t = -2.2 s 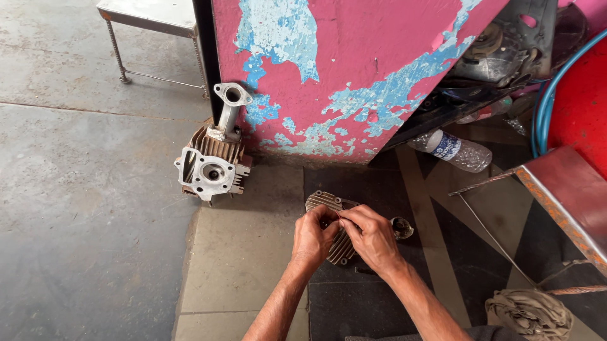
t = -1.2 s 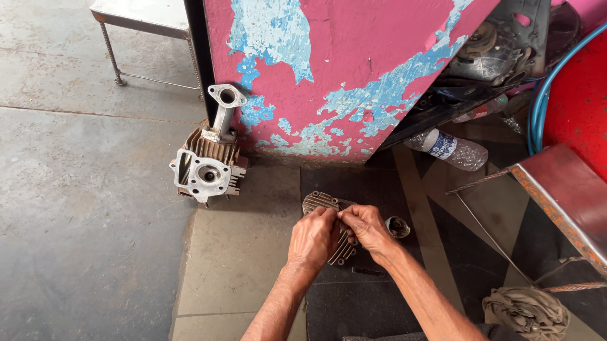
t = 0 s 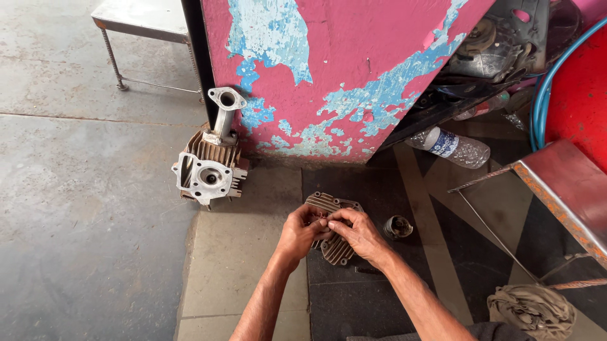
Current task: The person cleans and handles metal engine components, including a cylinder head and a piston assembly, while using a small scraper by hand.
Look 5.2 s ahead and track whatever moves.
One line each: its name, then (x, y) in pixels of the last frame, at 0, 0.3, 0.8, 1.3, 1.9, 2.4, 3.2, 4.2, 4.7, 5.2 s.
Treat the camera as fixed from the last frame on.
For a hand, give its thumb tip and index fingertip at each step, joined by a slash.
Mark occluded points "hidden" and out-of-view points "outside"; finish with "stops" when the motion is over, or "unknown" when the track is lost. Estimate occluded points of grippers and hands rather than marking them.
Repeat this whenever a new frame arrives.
left hand: (324, 217)/(325, 215) (318, 219)/(319, 217) (318, 227)/(320, 224) (312, 225)/(311, 224) (321, 219)/(322, 221) (333, 239)/(325, 236) (325, 221)/(324, 221) (321, 228)/(314, 215) (323, 234)/(316, 233) (328, 229)/(322, 226)
right hand: (330, 223)/(327, 223) (328, 223)/(332, 226) (329, 227)/(331, 227) (327, 227)/(330, 227) (326, 221)/(330, 228) (329, 229)/(337, 233) (340, 217)/(334, 223) (320, 249)/(336, 227) (325, 247)/(329, 237) (333, 232)/(330, 229)

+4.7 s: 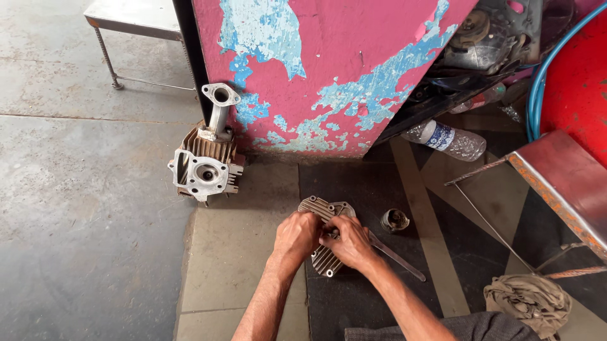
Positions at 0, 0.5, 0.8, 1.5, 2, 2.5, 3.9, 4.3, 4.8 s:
bunch of finned metal engine covers on a red wire: (326, 235) (327, 231) (329, 226) (328, 227) (332, 226) (331, 232) (327, 219) (328, 223) (327, 225)
left hand: (321, 230)/(315, 230) (325, 225)/(320, 223) (327, 225)/(320, 222) (324, 216)/(324, 224) (328, 221)/(325, 219) (328, 232)/(324, 226) (330, 215)/(325, 217) (324, 213)/(324, 212) (324, 218)/(324, 216)
right hand: (324, 243)/(327, 234) (330, 228)/(328, 225) (330, 227)/(330, 221) (332, 226)/(331, 218) (338, 223)/(335, 219) (335, 231)/(332, 232) (340, 223)/(338, 214) (335, 219)/(336, 215) (336, 221)/(334, 219)

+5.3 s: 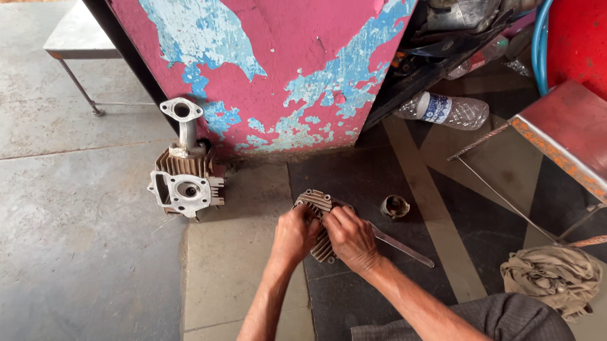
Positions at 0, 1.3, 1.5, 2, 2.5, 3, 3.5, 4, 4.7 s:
left hand: (313, 220)/(314, 218) (314, 211)/(307, 204) (316, 215)/(315, 210) (315, 219)/(315, 215) (294, 202)/(299, 205) (307, 215)/(309, 205) (316, 231)/(308, 200) (317, 245)/(309, 204) (310, 236)/(309, 203)
right hand: (329, 220)/(328, 220) (332, 218)/(332, 218) (332, 217)/(331, 219) (329, 220)/(329, 220) (330, 220)/(330, 218) (327, 220)/(332, 222) (341, 207)/(342, 207) (333, 230)/(335, 229) (334, 228)/(331, 228)

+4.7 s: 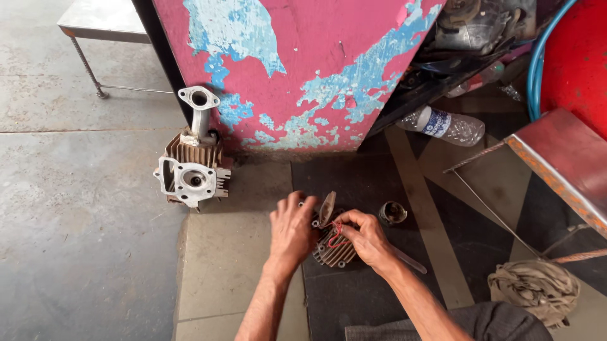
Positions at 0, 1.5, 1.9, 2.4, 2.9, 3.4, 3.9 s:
bunch of finned metal engine covers on a red wire: (331, 230) (335, 227) (338, 225) (328, 215) (326, 217) (325, 209) (309, 207)
left hand: (313, 231)/(316, 198) (301, 204)/(283, 187) (317, 243)/(316, 205) (284, 220)/(294, 212) (282, 220)/(291, 211) (252, 211)/(258, 204) (247, 208)/(253, 202)
right hand: (337, 225)/(334, 225) (356, 218)/(351, 216) (360, 203)/(351, 204) (375, 191)/(368, 190) (373, 188)/(365, 187) (392, 172)/(384, 172) (325, 203)/(348, 163)

